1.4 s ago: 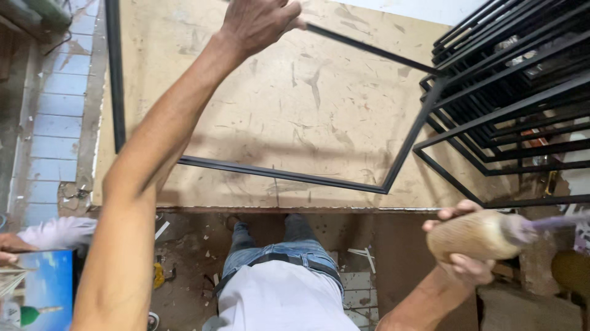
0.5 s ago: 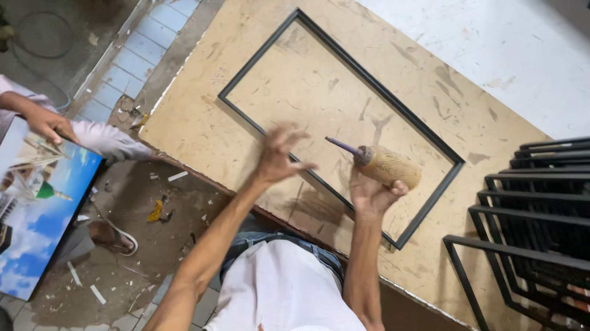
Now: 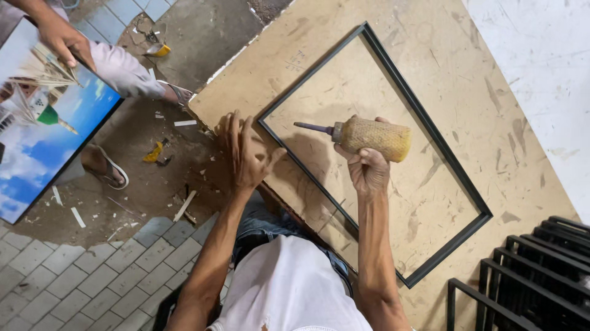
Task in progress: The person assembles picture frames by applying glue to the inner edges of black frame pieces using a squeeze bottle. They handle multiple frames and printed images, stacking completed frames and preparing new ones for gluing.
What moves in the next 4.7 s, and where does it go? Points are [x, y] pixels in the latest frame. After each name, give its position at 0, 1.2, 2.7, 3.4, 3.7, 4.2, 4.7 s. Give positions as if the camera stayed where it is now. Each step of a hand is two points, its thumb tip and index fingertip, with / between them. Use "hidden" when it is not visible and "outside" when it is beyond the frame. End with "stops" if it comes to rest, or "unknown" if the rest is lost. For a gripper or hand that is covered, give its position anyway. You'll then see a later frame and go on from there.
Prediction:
glue squeeze bottle with purple nozzle: [371, 139] [423, 60] [454, 271] [405, 233] [297, 93] [382, 213] [425, 326]
black rectangular picture frame: [373, 154] [373, 154] [373, 154] [373, 154] [373, 154] [373, 154] [410, 160]
left hand: [288, 152]/[261, 120] [287, 155]/[254, 130] [254, 138]/[221, 111] [271, 150]/[232, 106] [288, 153]/[247, 112] [286, 151]/[246, 106] [348, 168]/[347, 159]
right hand: [362, 154]/[379, 119] [396, 70]/[437, 48] [435, 259]/[472, 260] [386, 240]/[404, 221] [286, 121]/[311, 89] [368, 218]/[386, 203] outside

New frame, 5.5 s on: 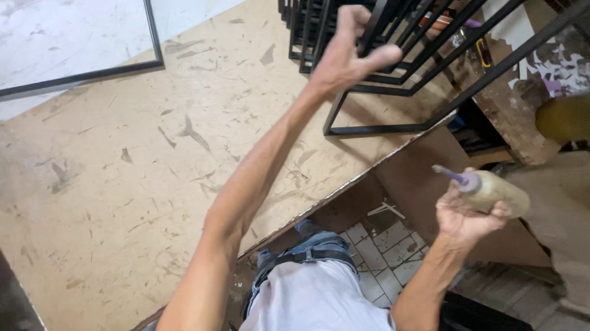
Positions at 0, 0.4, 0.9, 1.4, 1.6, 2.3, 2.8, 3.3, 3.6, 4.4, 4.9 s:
glue squeeze bottle with purple nozzle: [491, 193] [574, 189] [475, 126] [133, 189] [112, 218] [102, 214] [57, 173] [224, 107] [279, 80] [308, 185] [93, 277]
black rectangular picture frame: [433, 64] [293, 61] [176, 181] [166, 203] stops
left hand: [392, 49]/[370, 18] [164, 86]/[197, 98] [228, 232]/[218, 230] [124, 282]/[92, 311] [127, 280]/[101, 304] [135, 284]/[108, 305] [134, 287]/[104, 312] [135, 294]/[104, 319] [132, 300]/[102, 321] [138, 301]/[107, 325] [166, 278]/[100, 319]
right hand: [498, 200]/[483, 174] outside/[577, 160] [492, 138]/[459, 101] [140, 197]/[138, 190] [123, 223]/[125, 220] [111, 230]/[88, 203] [67, 189]/[35, 162] [215, 123]/[216, 95] [264, 96]/[270, 67] [307, 200]/[296, 176] [109, 282]/[83, 262]

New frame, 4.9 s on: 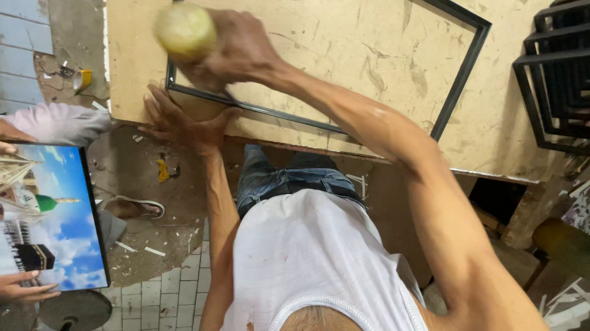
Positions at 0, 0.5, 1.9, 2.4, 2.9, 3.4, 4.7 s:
glue squeeze bottle with purple nozzle: [189, 41] [310, 76] [505, 240] [568, 261] [580, 196] [386, 44] outside
black rectangular picture frame: [558, 103] [558, 103] outside outside [322, 53] [309, 28] [309, 28]
left hand: [241, 107]/[154, 88] [236, 100]/[154, 81] outside [570, 109]/outside [329, 133]/[336, 124] [233, 85]/[155, 89] [238, 92]/[174, 95]
right hand: [201, 64]/[189, 14] [302, 93]/[307, 69] [514, 247]/[513, 227] [578, 286]/[583, 254] outside/[587, 187] [383, 56]/[386, 40] outside

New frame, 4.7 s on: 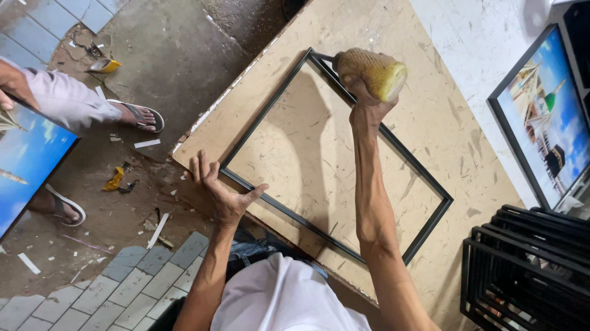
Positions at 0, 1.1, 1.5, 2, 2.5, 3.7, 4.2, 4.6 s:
glue squeeze bottle with purple nozzle: [371, 74] [426, 244] [395, 306] [305, 171] [291, 152] outside outside outside
black rectangular picture frame: [525, 294] [525, 294] [525, 294] [525, 294] [525, 294] [525, 294] outside [451, 262]
left hand: [266, 185]/[216, 162] [222, 160]/[165, 135] [222, 160]/[164, 141] [223, 174]/[212, 151] [232, 163]/[206, 138] [521, 254]/[533, 240] outside [478, 307]/[482, 279]
right hand: [348, 80]/[375, 59] [412, 239]/[441, 235] [385, 302]/[404, 288] [300, 194]/[307, 164] [279, 164]/[288, 147] outside/[392, 329] outside outside

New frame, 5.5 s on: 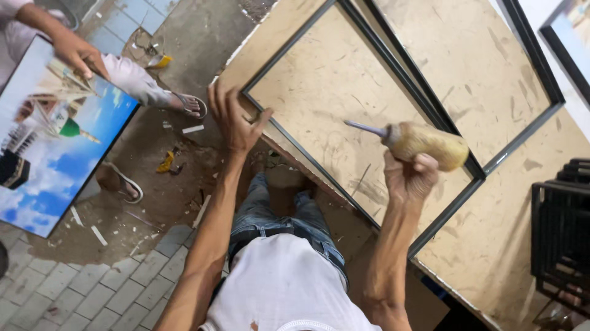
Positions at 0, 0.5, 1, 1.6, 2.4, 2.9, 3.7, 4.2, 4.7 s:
glue squeeze bottle with purple nozzle: [424, 146] [327, 94] [352, 69] [386, 77] [476, 201] [407, 287] [230, 47] [352, 167] [447, 276]
left hand: [273, 109]/[234, 83] [282, 118]/[249, 93] [277, 128]/[245, 103] [266, 127]/[231, 106] [233, 116]/[197, 86] unknown
right hand: [415, 159]/[418, 133] [323, 107]/[327, 89] [341, 79]/[362, 51] [367, 80]/[396, 57] [462, 196]/[495, 193] [397, 283]/[420, 267] [236, 70]/[253, 39] [343, 179]/[353, 165] [449, 281]/[448, 281]

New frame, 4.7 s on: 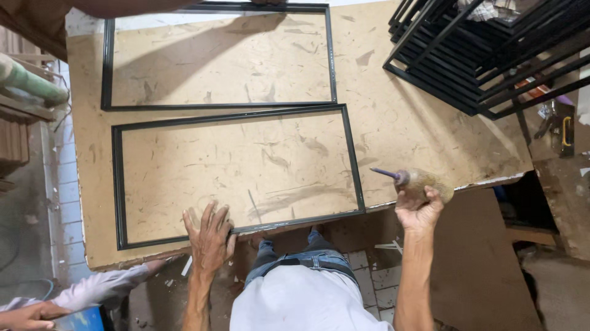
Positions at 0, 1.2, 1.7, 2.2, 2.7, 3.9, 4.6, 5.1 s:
glue squeeze bottle with purple nozzle: [422, 187] [473, 200] [446, 176] [444, 177] [440, 176] [457, 194] [518, 230] hidden
black rectangular picture frame: [238, 177] [248, 160] [247, 159] [247, 159] [247, 159] [203, 74] stops
black rectangular picture frame: [502, 55] [502, 55] [502, 55] [502, 55] [502, 55] [502, 55] [504, 25] [257, 144]
left hand: [233, 237]/[230, 226] [291, 215]/[286, 204] [297, 212]/[291, 196] [298, 214]/[291, 198] [298, 212]/[292, 197] [397, 24]/[380, 1] outside [284, 131]/[276, 129]
right hand: [427, 189]/[428, 189] [491, 203]/[466, 185] [465, 180]/[443, 164] [461, 181]/[439, 166] [458, 178]/[436, 164] [476, 197]/[454, 181] [531, 231]/[512, 213] unknown

